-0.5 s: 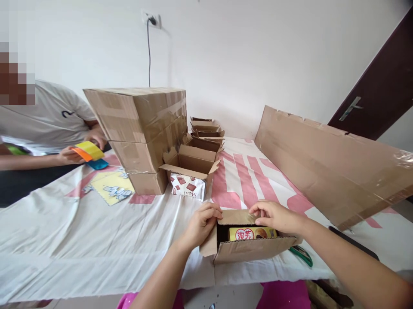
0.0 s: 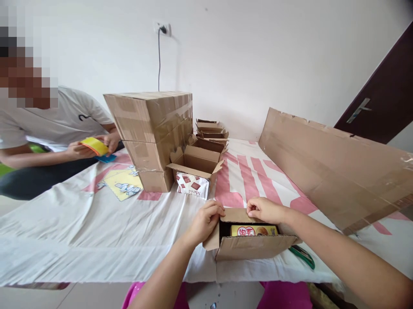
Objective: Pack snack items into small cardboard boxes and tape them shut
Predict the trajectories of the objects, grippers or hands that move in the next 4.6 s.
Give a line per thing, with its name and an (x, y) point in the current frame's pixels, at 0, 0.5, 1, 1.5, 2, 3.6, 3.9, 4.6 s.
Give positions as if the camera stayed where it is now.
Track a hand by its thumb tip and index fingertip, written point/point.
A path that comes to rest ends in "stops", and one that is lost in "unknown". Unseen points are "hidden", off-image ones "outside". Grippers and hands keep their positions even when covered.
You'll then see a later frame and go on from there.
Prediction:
small cardboard box with open flaps: (250, 236) (253, 240) (257, 241) (258, 244) (259, 245) (258, 238) (257, 239) (256, 232)
left hand: (218, 212)/(224, 218) (220, 214)/(227, 220) (223, 214)/(230, 222) (225, 214)/(231, 222) (226, 215)/(231, 223) (223, 216)/(227, 221) (226, 215)/(227, 215) (225, 207)/(229, 201)
right hand: (249, 214)/(249, 216) (260, 220)/(261, 225) (276, 219)/(277, 222) (281, 212)/(281, 218) (277, 223)/(282, 227) (337, 277)/(332, 277) (335, 275)/(329, 271) (328, 260)/(322, 249)

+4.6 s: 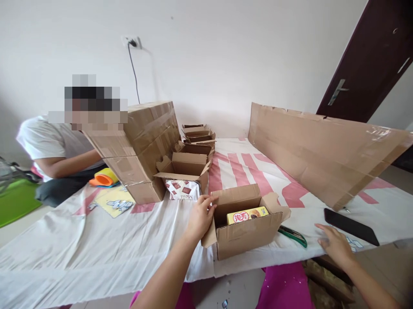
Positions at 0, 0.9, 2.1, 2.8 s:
small cardboard box with open flaps: (245, 223) (251, 229) (249, 229) (242, 231)
yellow snack box: (247, 216) (247, 216) (241, 222) (243, 226)
left hand: (213, 205)/(217, 198) (235, 257)/(229, 211) (237, 267)/(225, 242) (224, 274)/(213, 257)
right hand: (320, 238)/(315, 228) (311, 213)/(310, 200) (250, 221)/(249, 211) (248, 233)/(248, 219)

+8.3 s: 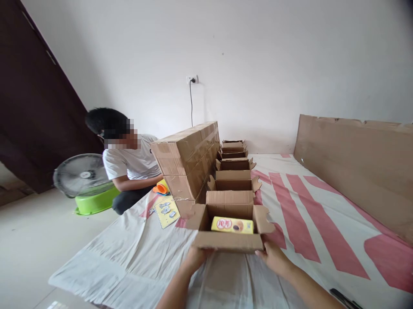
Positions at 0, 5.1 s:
small cardboard box with open flaps: (229, 230) (229, 221)
yellow snack box: (232, 226) (226, 254)
left hand: (215, 244)/(210, 241) (232, 291)/(235, 275)

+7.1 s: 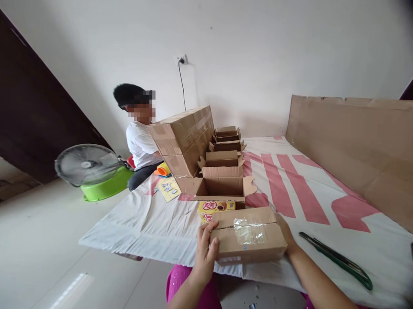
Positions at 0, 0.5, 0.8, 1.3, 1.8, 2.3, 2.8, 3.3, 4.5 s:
small cardboard box with clear tape: (248, 235) (264, 240) (257, 237) (257, 234) (249, 238) (257, 236) (256, 236) (253, 237) (258, 233)
green utility knife: (336, 259) (336, 259) (320, 246) (286, 218) (247, 218) (280, 220) (272, 222) (265, 221) (306, 215)
left hand: (215, 237)/(217, 223) (225, 245)/(221, 227) (223, 247)/(228, 236) stops

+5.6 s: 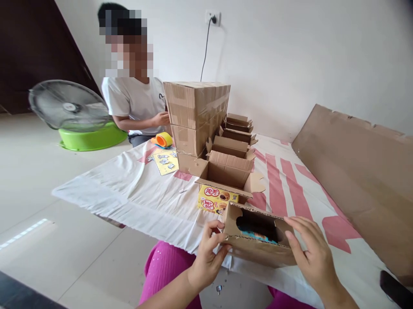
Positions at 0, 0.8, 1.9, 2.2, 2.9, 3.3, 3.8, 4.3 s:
small cardboard box with clear tape: (259, 238) (255, 248) (254, 240) (256, 235) (255, 234) (255, 236) (258, 233) (258, 236)
left hand: (225, 243)/(230, 241) (221, 250)/(231, 251) (219, 229)/(219, 214) (235, 225)/(235, 206) (233, 226)/(237, 210) (234, 220)/(237, 214) stops
right hand: (290, 233)/(286, 220) (256, 227)/(254, 228) (261, 231)/(256, 219) (256, 220)/(250, 212) (257, 212)/(249, 210) (258, 217)/(254, 222) (283, 216)/(282, 223) (264, 221)/(257, 216)

